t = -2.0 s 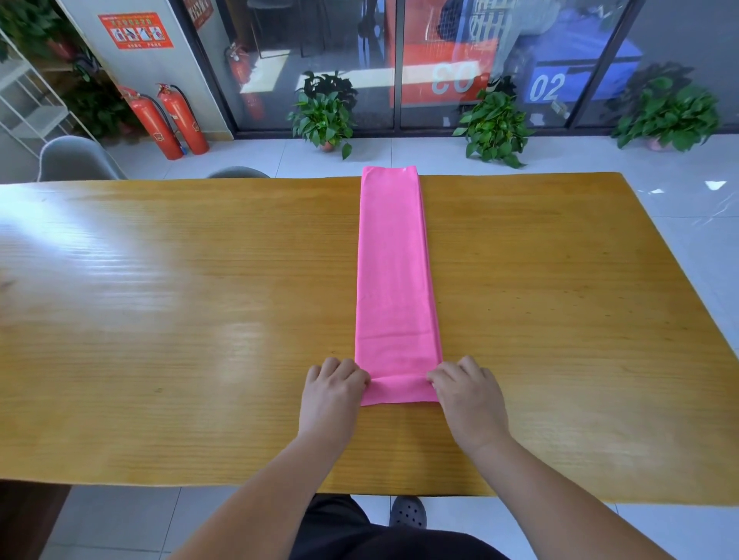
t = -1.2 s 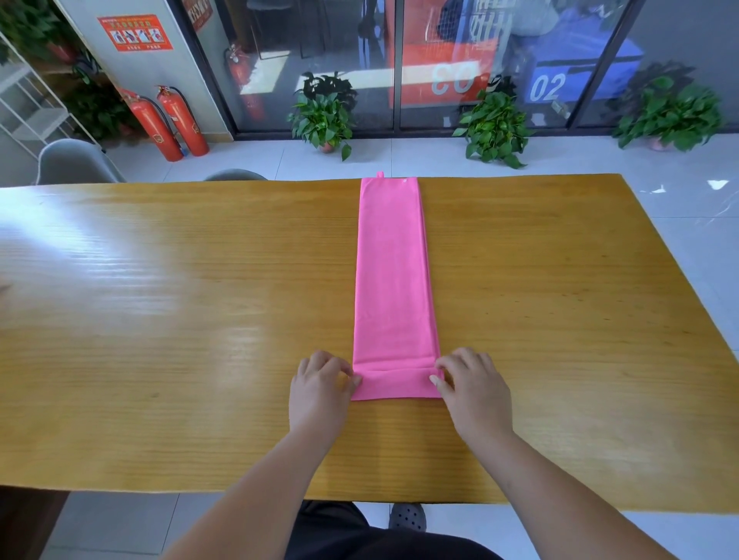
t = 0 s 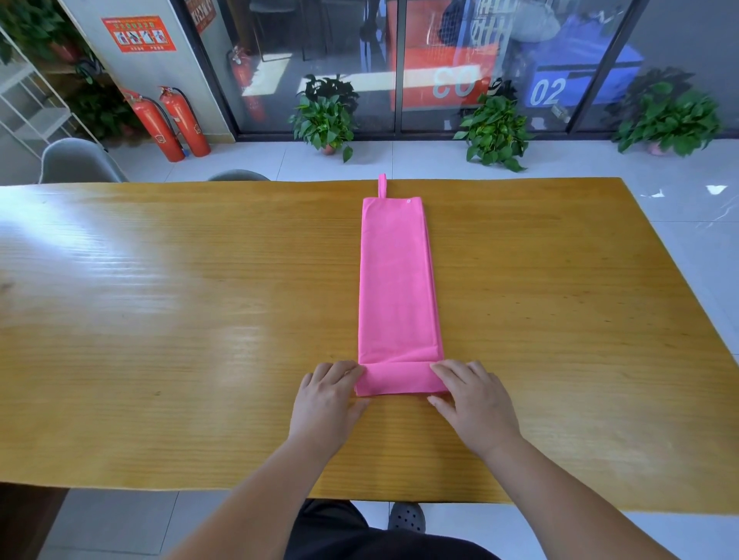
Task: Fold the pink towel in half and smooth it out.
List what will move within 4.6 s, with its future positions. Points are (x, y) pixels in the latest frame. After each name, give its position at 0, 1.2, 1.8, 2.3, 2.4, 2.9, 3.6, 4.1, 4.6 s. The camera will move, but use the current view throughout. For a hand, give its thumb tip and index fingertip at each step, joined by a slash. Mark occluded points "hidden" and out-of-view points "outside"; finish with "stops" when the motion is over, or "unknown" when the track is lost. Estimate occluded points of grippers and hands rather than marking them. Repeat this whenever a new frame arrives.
pink towel with loop: (397, 296) (400, 295) (404, 313) (406, 313) (405, 319) (404, 319) (407, 331) (407, 358) (404, 356)
left hand: (366, 399)/(361, 369) (363, 367)/(361, 343) (358, 368)/(370, 359) (365, 368)/(363, 346) (367, 365)/(364, 348) (371, 359)/(369, 344) (375, 379)/(372, 353) (366, 368)/(364, 353) (377, 379)/(368, 352)
right hand: (435, 394)/(436, 367) (436, 368)/(433, 342) (448, 359)/(443, 358) (442, 371)/(444, 348) (446, 363)/(443, 354) (436, 359)/(441, 346) (439, 381)/(443, 354) (442, 372)/(442, 357) (436, 374)/(439, 349)

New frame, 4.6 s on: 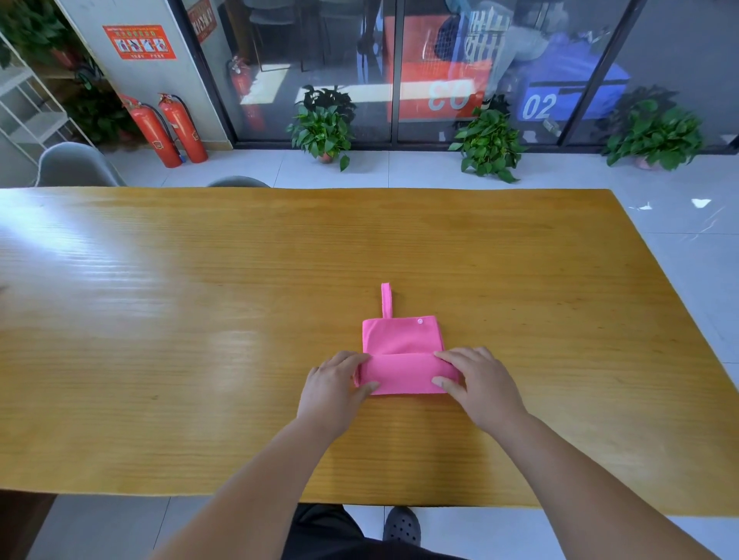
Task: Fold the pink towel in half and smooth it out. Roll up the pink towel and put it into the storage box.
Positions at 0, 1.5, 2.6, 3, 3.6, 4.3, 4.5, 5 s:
pink towel with loop: (403, 360) (380, 359) (372, 370) (302, 360) outside outside outside outside
left hand: (376, 383)/(367, 357) (388, 354)/(359, 340) (384, 363)/(365, 363) (324, 357)/(302, 334) (23, 470)/outside outside outside outside
right hand: (435, 379)/(437, 354) (394, 364)/(403, 371) (433, 326)/(407, 335) (370, 286)/(335, 275) outside outside outside outside

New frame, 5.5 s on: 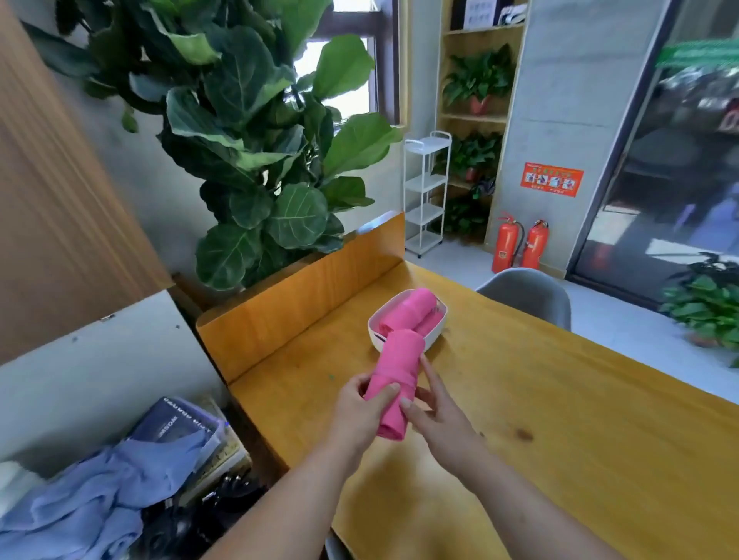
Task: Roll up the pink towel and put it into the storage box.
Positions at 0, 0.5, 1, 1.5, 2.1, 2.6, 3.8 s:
pink towel with loop: (395, 381) (422, 345) (428, 330) (427, 320) (423, 334) (424, 343) (422, 349)
rolled pink towel: (408, 312) (409, 316) (424, 327) (413, 326) (413, 339) (411, 352) (414, 363)
white storage basket: (409, 327) (409, 327) (409, 327) (419, 341) (420, 353) (418, 364) (419, 368)
left hand: (397, 384)/(383, 374) (397, 325)/(392, 316) (415, 324)/(412, 294) (405, 318)/(394, 293) (405, 333)/(402, 301) (385, 356)/(402, 312) (410, 332)/(405, 309)
right hand: (399, 396)/(421, 352) (416, 346)/(448, 326) (421, 333)/(454, 316) (427, 322)/(448, 304) (418, 337)/(443, 325) (404, 367)/(434, 334) (422, 340)/(450, 327)

